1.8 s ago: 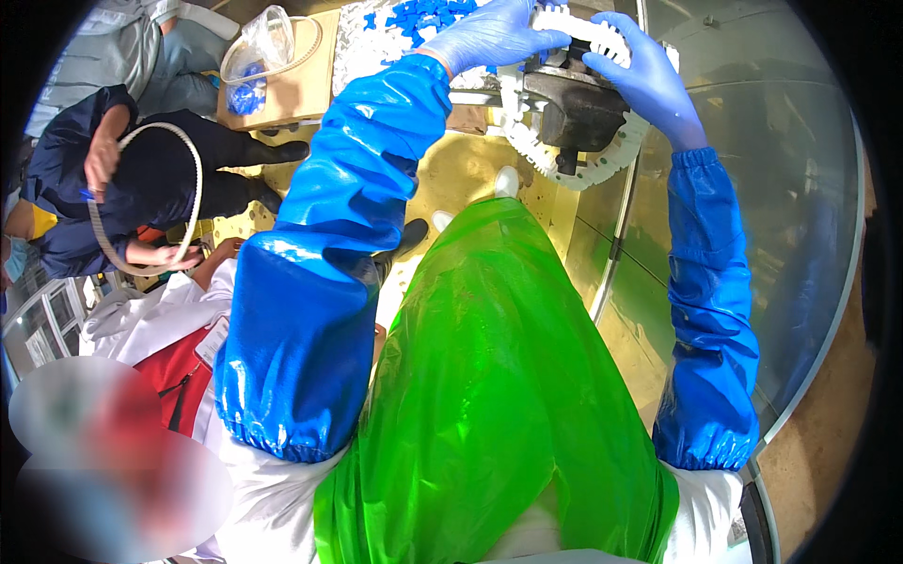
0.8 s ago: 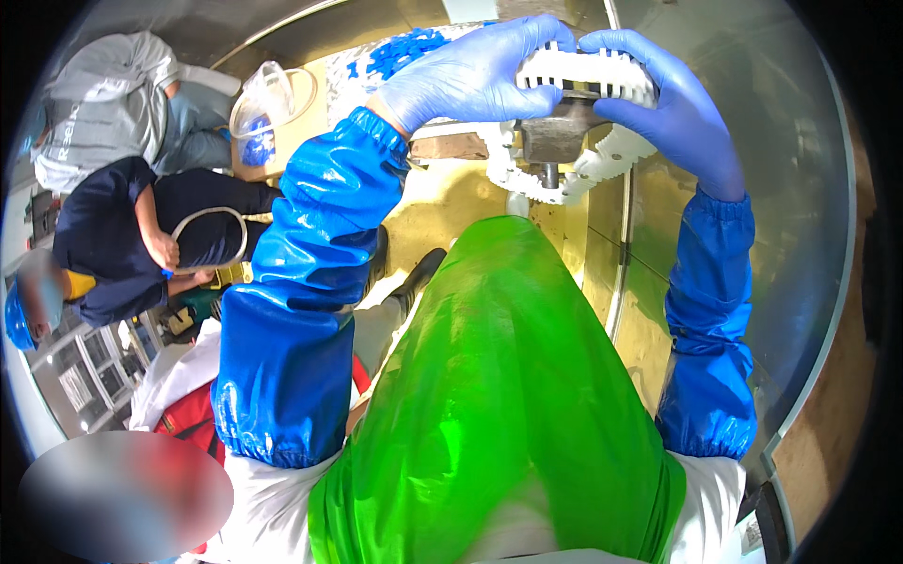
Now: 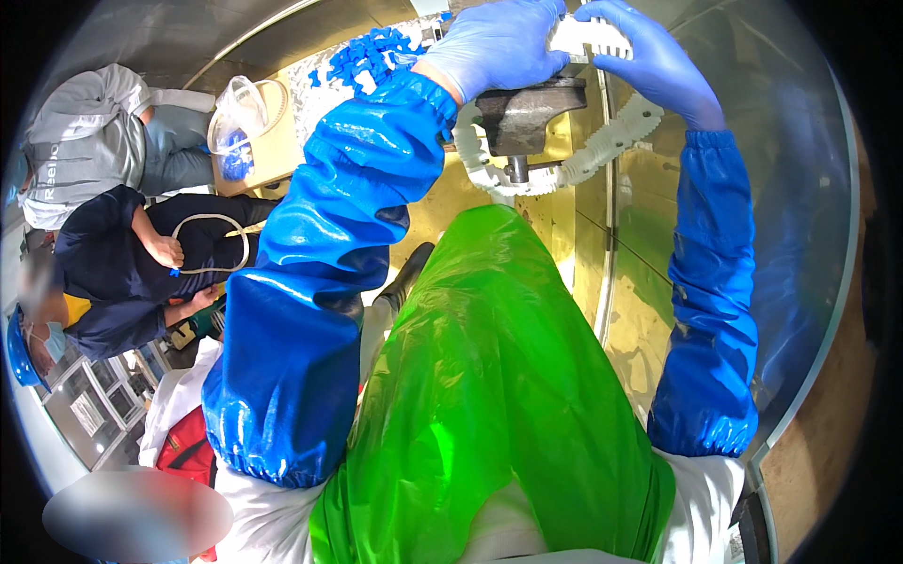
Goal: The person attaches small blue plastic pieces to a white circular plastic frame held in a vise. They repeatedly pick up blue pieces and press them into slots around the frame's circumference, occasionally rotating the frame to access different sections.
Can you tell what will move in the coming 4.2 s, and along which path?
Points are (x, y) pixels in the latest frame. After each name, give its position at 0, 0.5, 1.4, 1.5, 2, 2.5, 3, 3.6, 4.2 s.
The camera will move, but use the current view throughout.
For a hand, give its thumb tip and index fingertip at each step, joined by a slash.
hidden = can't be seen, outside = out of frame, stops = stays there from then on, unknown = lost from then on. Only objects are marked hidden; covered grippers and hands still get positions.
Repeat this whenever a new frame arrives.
left hand: (566, 54)/(552, 21) (562, 48)/(560, 25) (571, 57)/(551, 27) (571, 58)/(548, 32) (569, 63)/(552, 36) (595, 92)/(586, 53) (575, 74)/(562, 46) (574, 56)/(553, 29) (552, 48)/(543, 25)

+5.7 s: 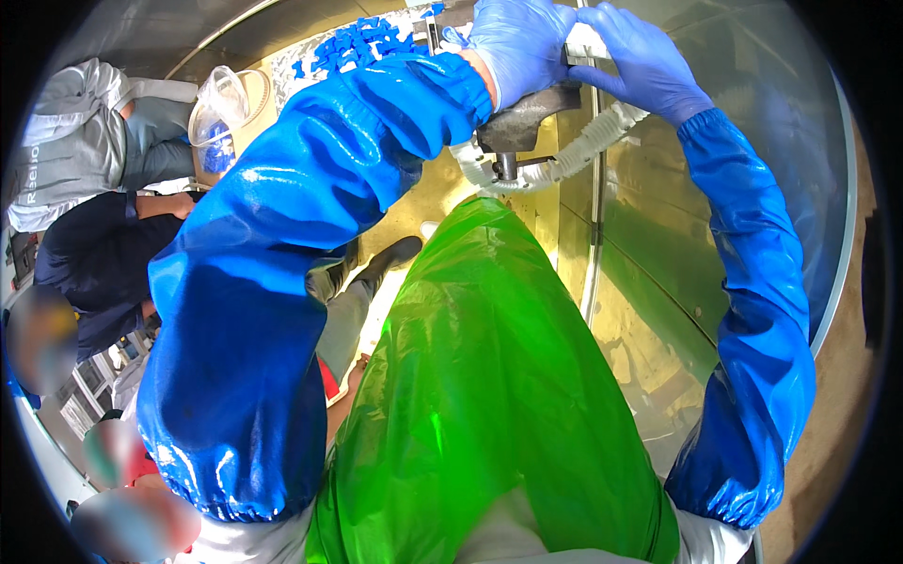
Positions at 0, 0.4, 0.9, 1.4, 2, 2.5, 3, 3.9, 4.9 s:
white segmented plastic chain loop: (584, 41) (588, 43) (596, 45) (592, 10) (595, 18) (585, 22) (581, 29) (571, 35) (567, 32)
left hand: (575, 82)/(553, 24) (579, 88)/(570, 46) (577, 74)/(558, 53) (556, 6)/outside (563, 18)/(568, 5) (559, 36)/(558, 6) (572, 68)/(558, 25) (572, 63)/(551, 24) (548, 44)/(534, 18)
right hand: (580, 74)/(576, 16) (585, 71)/(581, 14) (595, 71)/(591, 27) (590, 27)/outside (600, 27)/(589, 4) (598, 20)/(584, 4) (577, 52)/(573, 2) (561, 56)/(573, 14) (569, 15)/(568, 23)

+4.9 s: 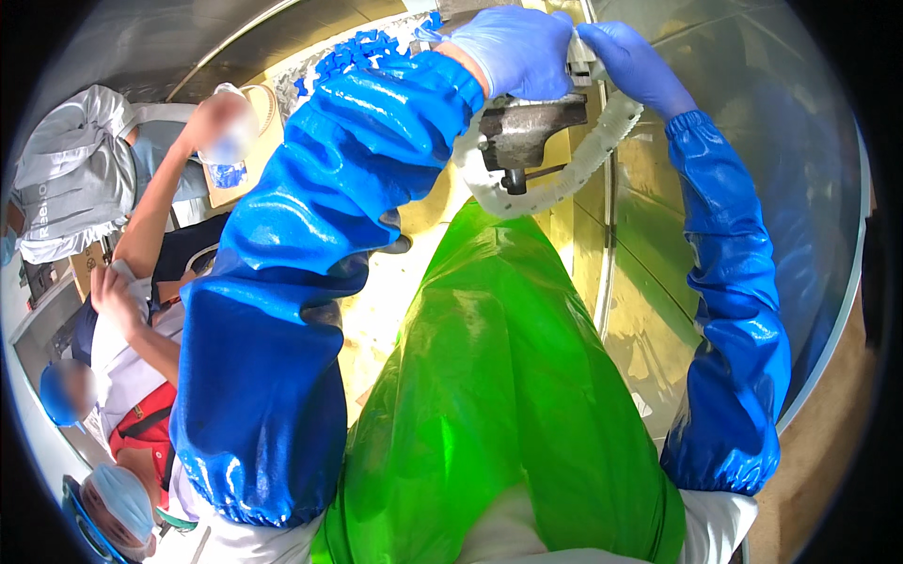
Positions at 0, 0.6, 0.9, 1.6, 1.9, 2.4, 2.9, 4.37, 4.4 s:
white segmented plastic chain loop: (580, 54) (595, 54) (611, 110) (415, 171) (375, 189) (262, 206) (261, 240) (316, 202) (318, 198)
left hand: (563, 72)/(548, 42) (588, 99)/(578, 54) (579, 179)/(588, 114) (385, 150)/(422, 134) (308, 188)/(347, 158) (195, 238)/(232, 209) (235, 279)/(243, 215) (246, 235)/(280, 193) (250, 233)/(283, 191)
right hand: (581, 34)/(579, 40) (605, 42)/(601, 33) (663, 161)/(616, 94) (480, 243)/(429, 130) (462, 244)/(414, 157) (358, 251)/(326, 116) (313, 296)/(288, 206) (462, 186)/(398, 102) (467, 177)/(404, 97)

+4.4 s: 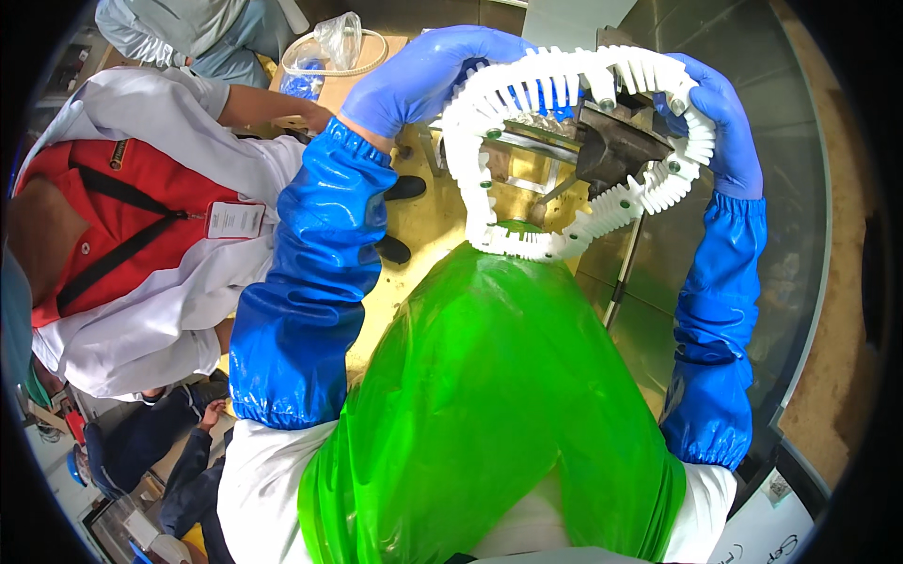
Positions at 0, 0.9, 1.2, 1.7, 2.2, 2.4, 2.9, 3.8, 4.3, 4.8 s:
white segmented plastic chain loop: (578, 66) (592, 45) (600, 47) (593, 46) (652, 78) (680, 90) (681, 101) (681, 114) (680, 121) (674, 118)
left hand: (511, 47)/(532, 53) (534, 87)/(542, 56) (556, 77)/(555, 72) (542, 79)/(547, 73) (628, 99)/(621, 72) (664, 102)/(653, 74) (660, 107)/(651, 84) (671, 116)/(664, 93) (673, 127)/(664, 99) (660, 131)/(652, 105)
right hand: (695, 92)/(649, 61) (704, 50)/(669, 39) (710, 57)/(675, 38) (696, 61)/(661, 39) (728, 129)/(701, 98) (732, 133)/(712, 100) (709, 130)/(699, 109) (693, 145)/(686, 117) (687, 150)/(682, 125) (665, 136)/(668, 105)

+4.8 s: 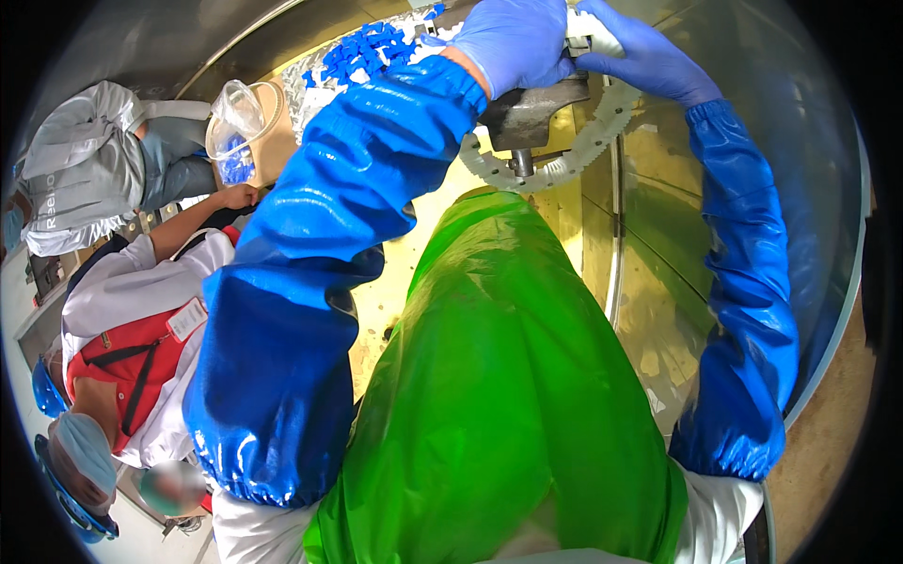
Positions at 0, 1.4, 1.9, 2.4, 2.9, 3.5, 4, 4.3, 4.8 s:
white segmented plastic chain loop: (588, 31) (598, 26) (590, 26) (454, 70) (447, 23) (451, 33) (449, 33) (440, 35) (458, 30)
left hand: (574, 60)/(548, 26) (588, 47)/(594, 24) (566, 59)/(555, 19) (438, 110)/(419, 45) (435, 54)/(422, 2) (446, 69)/(418, 33) (463, 63)/(422, 24) (448, 63)/(418, 31) (454, 62)/(432, 34)
right hand: (581, 69)/(572, 15) (598, 46)/(598, 9) (618, 55)/(609, 16) (486, 85)/(474, 59) (470, 38)/(478, 26) (463, 42)/(463, 24) (457, 58)/(452, 20) (437, 63)/(445, 36) (465, 44)/(448, 15)

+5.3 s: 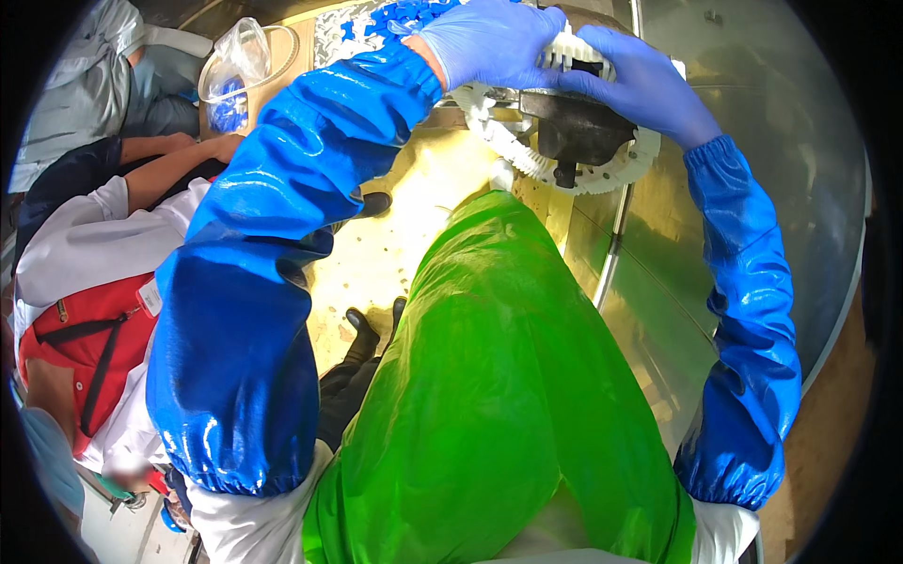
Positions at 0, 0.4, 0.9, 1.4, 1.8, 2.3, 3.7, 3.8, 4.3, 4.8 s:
left hand: (564, 82)/(543, 36) (559, 70)/(536, 33) (568, 75)/(551, 34) (559, 64)/(560, 19) (557, 65)/(579, 29) (553, 56)/(553, 25) (564, 47)/(553, 30) (566, 48)/(558, 32) (558, 48)/(551, 35) (554, 58)/(545, 33)
right hand: (570, 74)/(577, 44) (571, 71)/(585, 41) (569, 71)/(592, 50) (603, 65)/(588, 38) (593, 78)/(582, 45) (581, 73)/(578, 40) (599, 69)/(586, 30) (601, 65)/(585, 32) (597, 68)/(587, 37) (580, 74)/(586, 42)

